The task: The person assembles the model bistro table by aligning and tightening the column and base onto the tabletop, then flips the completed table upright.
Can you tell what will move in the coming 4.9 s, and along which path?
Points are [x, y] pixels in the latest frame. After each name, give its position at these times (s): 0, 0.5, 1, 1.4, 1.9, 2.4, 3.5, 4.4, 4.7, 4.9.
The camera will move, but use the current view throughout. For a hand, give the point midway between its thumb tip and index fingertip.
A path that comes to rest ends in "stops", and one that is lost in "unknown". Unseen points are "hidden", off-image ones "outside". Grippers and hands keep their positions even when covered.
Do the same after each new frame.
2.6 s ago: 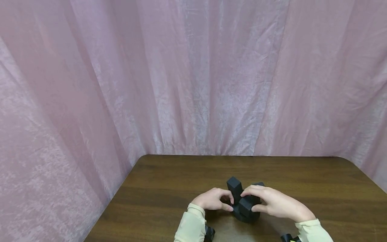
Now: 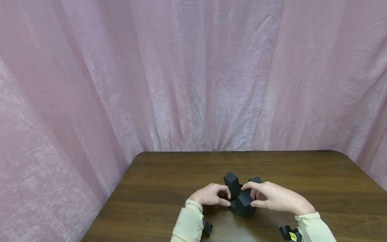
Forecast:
black round model table: [243, 203] [243, 203] [243, 203] [243, 203] [242, 203] [242, 203] [244, 199] [241, 186] stops
black square table leg: [244, 202] [241, 202] [240, 203] [240, 204] [240, 203] [240, 203] [240, 190] [239, 168] stops
left hand: [228, 201] [228, 201] [227, 201] [227, 201] [227, 201] [227, 202] [229, 196] [228, 186] stops
right hand: [244, 197] [238, 199] [235, 201] [239, 199] [248, 206] [250, 210] [251, 201] [248, 189] stops

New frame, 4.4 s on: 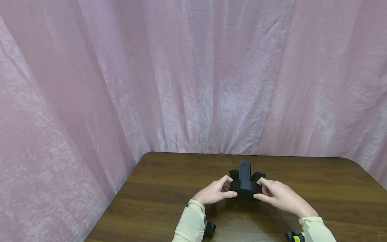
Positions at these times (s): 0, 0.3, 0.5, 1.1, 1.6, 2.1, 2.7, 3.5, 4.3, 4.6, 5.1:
black round model table: [246, 189] [246, 190] [246, 190] [246, 193] [246, 198] [246, 202] stops
left hand: [233, 188] [233, 186] [233, 186] [233, 185] [231, 191] [229, 194] [231, 196] stops

